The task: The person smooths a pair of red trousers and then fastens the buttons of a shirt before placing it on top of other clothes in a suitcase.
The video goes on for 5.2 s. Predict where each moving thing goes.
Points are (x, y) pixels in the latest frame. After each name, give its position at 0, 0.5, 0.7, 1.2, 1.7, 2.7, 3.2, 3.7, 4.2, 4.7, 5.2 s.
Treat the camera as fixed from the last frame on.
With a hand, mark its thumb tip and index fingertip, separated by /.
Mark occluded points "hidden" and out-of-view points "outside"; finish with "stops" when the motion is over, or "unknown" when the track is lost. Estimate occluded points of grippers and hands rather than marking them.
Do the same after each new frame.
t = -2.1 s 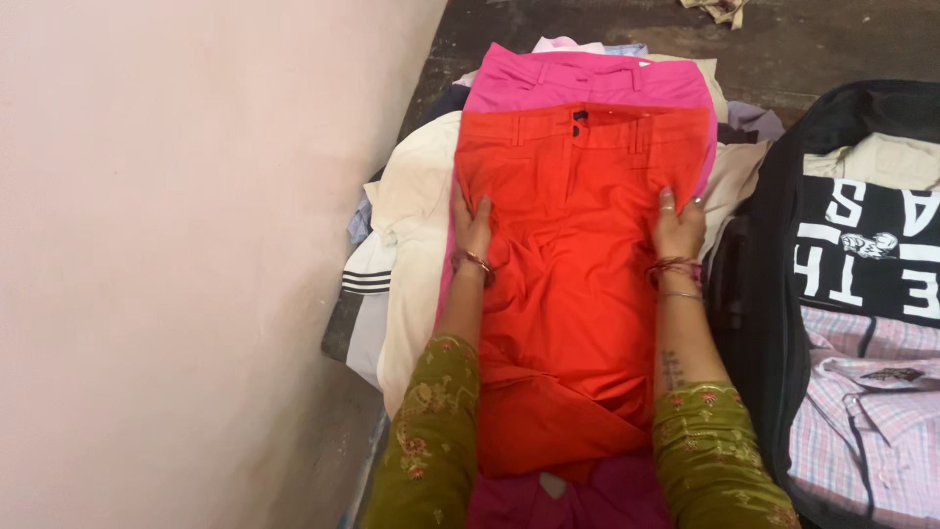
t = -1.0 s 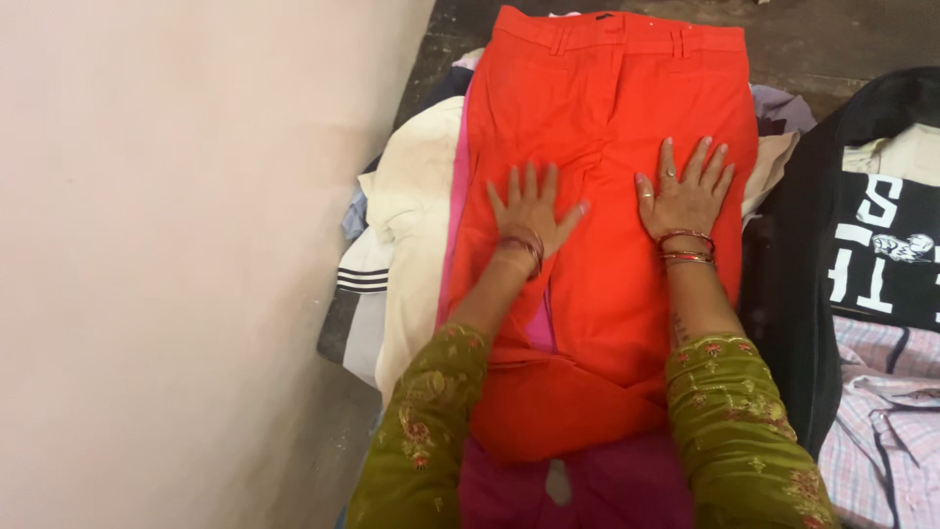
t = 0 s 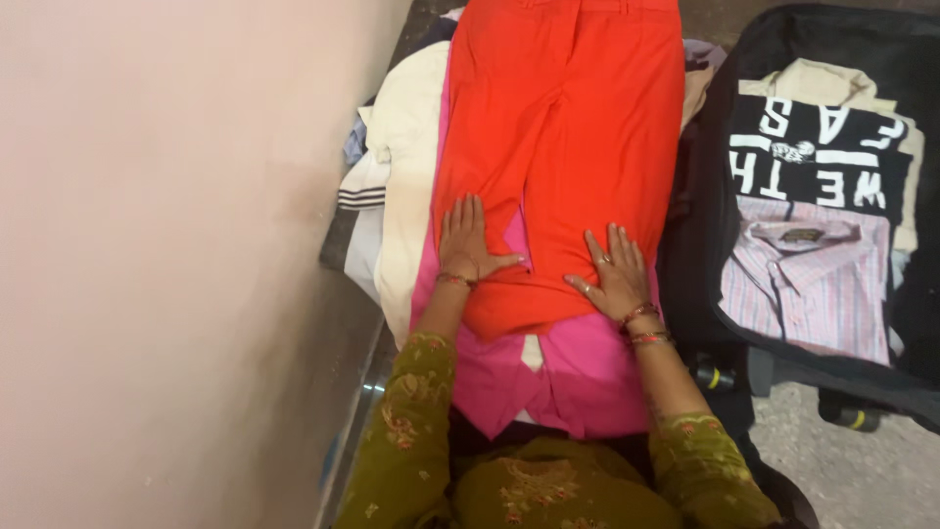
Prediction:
red trousers: (555, 147) (557, 155) (557, 164) (556, 165) (556, 177) (554, 187) (554, 190) (555, 203) (558, 190) (559, 202) (548, 209)
left hand: (523, 260)/(474, 195) (513, 309)/(515, 282) (492, 293)/(500, 287) (486, 296)/(475, 290) (554, 365)/(521, 357) outside (516, 375)/(516, 347) (458, 344)/(455, 335) (469, 289)/(453, 278) (429, 284)/(442, 264) (418, 276)/(438, 254)
right hand: (567, 280)/(589, 230) (580, 318)/(586, 280) (599, 322)/(596, 305) (627, 316)/(621, 302) (587, 341)/(587, 334) (588, 375)/(598, 367) (581, 395)/(594, 378) (645, 417)/(638, 416) (561, 319)/(568, 293) (518, 291)/(494, 297) (488, 303)/(477, 281)

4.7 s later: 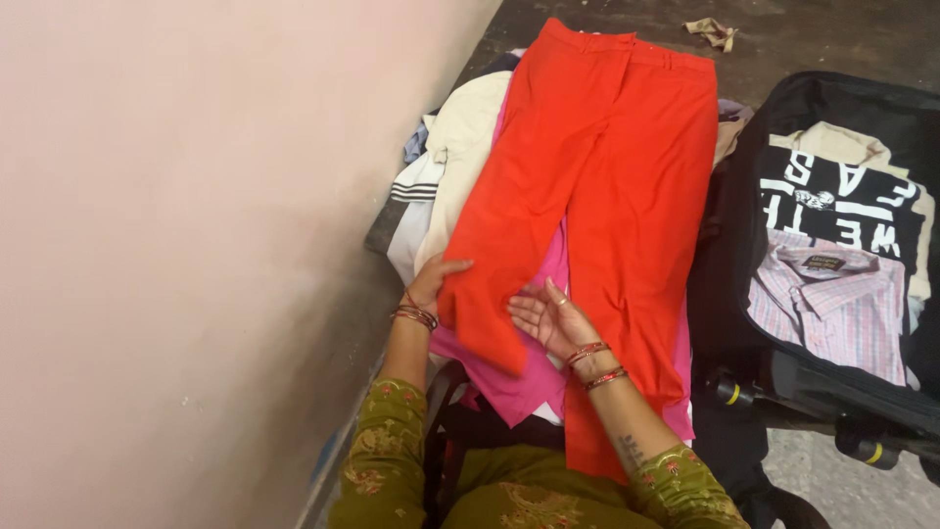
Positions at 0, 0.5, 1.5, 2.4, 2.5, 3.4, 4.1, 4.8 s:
pink trousers: (521, 385) (521, 385) (521, 385) (521, 385) (521, 385) (521, 385) (544, 399) (529, 369)
left hand: (469, 261)/(480, 248) (466, 243)/(485, 229) (555, 244)/(544, 209) (588, 248)/(556, 201) (585, 266)/(560, 216) (566, 362)/(555, 313) (562, 392)/(542, 384) (568, 473)/(545, 470)
right hand: (546, 281)/(520, 289) (520, 284)/(510, 269) (591, 260)/(620, 224) (588, 262)/(618, 229) (588, 264)/(617, 230) (609, 375)/(638, 327) (651, 380)/(662, 347) (578, 389)/(581, 356)

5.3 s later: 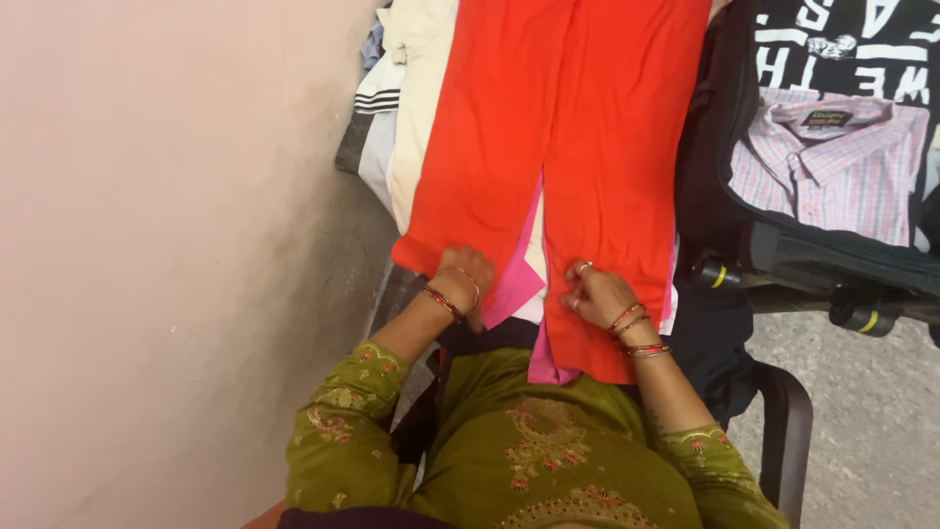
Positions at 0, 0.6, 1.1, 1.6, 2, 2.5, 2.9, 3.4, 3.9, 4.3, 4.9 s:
pink trousers: (514, 291) (487, 303) (514, 120) stops
left hand: (478, 317)/(483, 273) (486, 247)/(482, 238) (491, 296)/(482, 284) (478, 247)/(472, 225) (438, 244)/(447, 198) (511, 186)/(500, 141) (529, 157)/(491, 118) (519, 141)/(482, 93) (524, 141)/(464, 92) stops
right hand: (560, 298)/(569, 275) (510, 325)/(506, 296) (530, 262)/(526, 255) (496, 244)/(493, 234) (506, 279)/(490, 222) (551, 193)/(571, 149) (573, 160)/(606, 122) (600, 107)/(637, 66) (582, 64)/(615, 30) (555, 42)/(571, 5) (493, 74)/(505, 35)

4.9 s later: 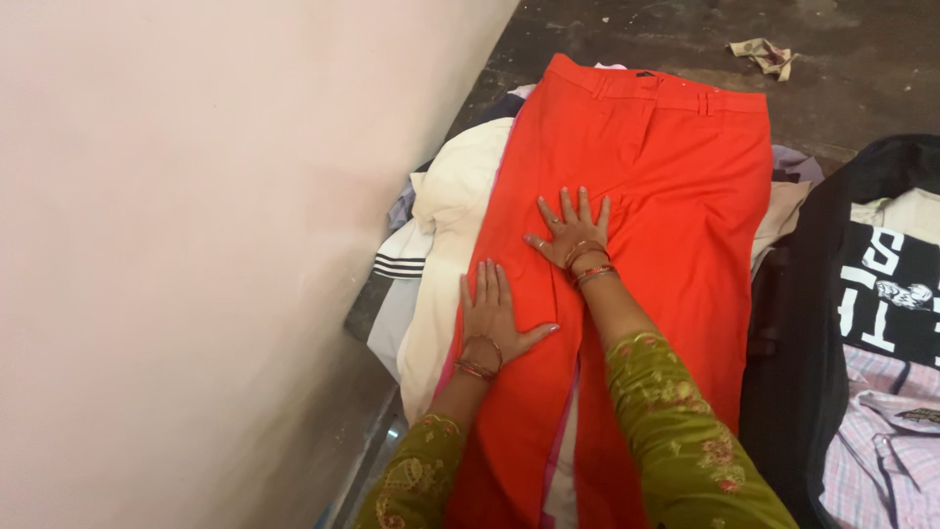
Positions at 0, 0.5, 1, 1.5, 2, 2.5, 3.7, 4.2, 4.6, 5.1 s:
red trousers: (602, 301) (602, 301) (602, 301) (602, 301) (602, 301) (602, 301) (602, 301) (580, 280) (589, 301) (589, 301)
left hand: (556, 325)/(495, 262) (555, 327)/(495, 266) (553, 324)/(495, 262) (551, 325)/(492, 262) (553, 320)/(493, 260) (556, 314)/(499, 254) (537, 360)/(496, 304) (439, 347)/(429, 344) (618, 366)/(593, 301) (614, 394)/(588, 323)
right hand: (527, 239)/(543, 198) (656, 187)/(697, 158) (572, 218)/(595, 175) (497, 244)/(498, 205) (650, 208)/(699, 185) (608, 320)/(646, 285) (600, 444)/(642, 391) (597, 447)/(637, 394) (600, 455)/(641, 400) (644, 346)/(694, 319)

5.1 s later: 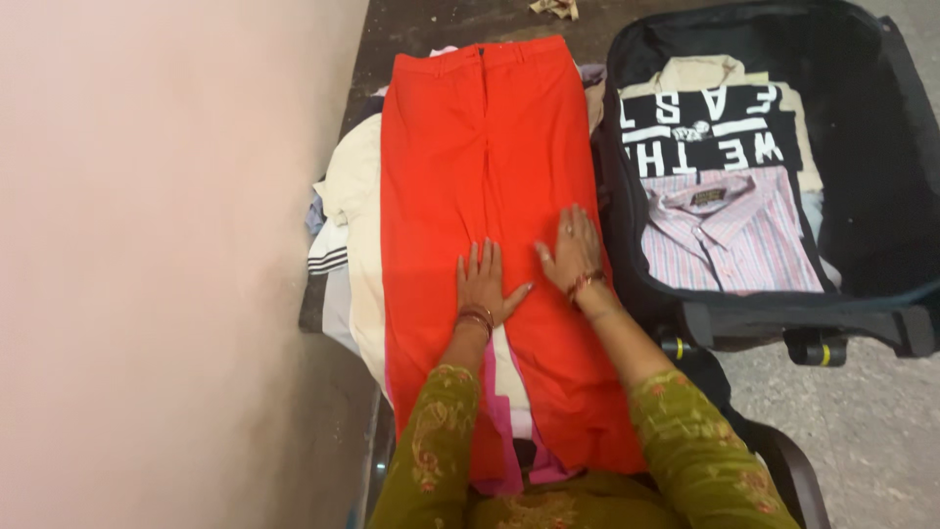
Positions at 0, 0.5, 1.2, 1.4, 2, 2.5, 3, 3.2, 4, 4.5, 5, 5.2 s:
left hand: (530, 286)/(493, 241) (526, 292)/(490, 252) (528, 291)/(493, 252) (528, 290)/(494, 251) (530, 285)/(496, 246) (530, 279)/(496, 241) (527, 283)/(494, 242) (528, 279)/(495, 238) (522, 280)/(499, 244) (568, 353)/(522, 282) (576, 376)/(538, 290) (576, 375)/(536, 289)
right hand: (540, 243)/(567, 208) (554, 140)/(582, 114) (535, 82)/(541, 58) (479, 129)/(477, 96) (431, 167)/(425, 136) (396, 202)/(397, 167) (442, 186)/(450, 150) (463, 184)/(481, 145) (539, 296)/(561, 250) (547, 369)/(577, 300) (682, 246)/(703, 207) (747, 213)/(773, 156)

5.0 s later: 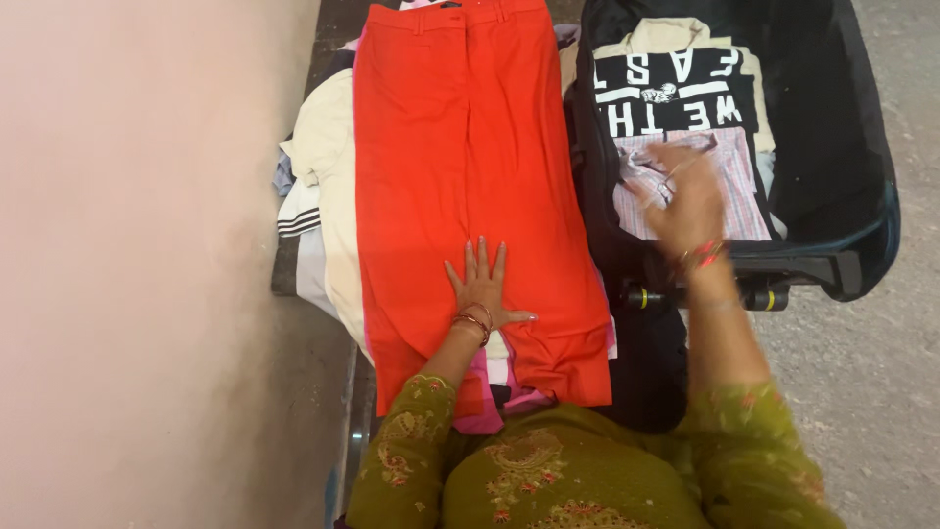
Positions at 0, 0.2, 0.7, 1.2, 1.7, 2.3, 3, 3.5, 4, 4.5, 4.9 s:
lilac plaid button shirt: (698, 188) (682, 193) (676, 194) (668, 200) (622, 110) (456, 227) (496, 268) stops
left hand: (534, 324)/(500, 243) (534, 322)/(498, 243) (604, 210)/(585, 172) (640, 184)/(646, 162) (531, 130)/(528, 104) (388, 112)/(368, 107) (467, 218)/(453, 183) (478, 219)/(479, 200) (494, 230)/(492, 220) (493, 229)/(487, 224) (497, 228)/(486, 227)
right hand: (629, 192)/(647, 155) (688, 172)/(711, 119) (652, 209)/(669, 182) (700, 163)/(705, 146) (652, 162)/(692, 106) (511, 199)/(529, 176) (481, 216)/(482, 188) (499, 226)/(501, 204) (499, 224)/(506, 217) (499, 227)/(501, 231) (499, 224)/(503, 229)

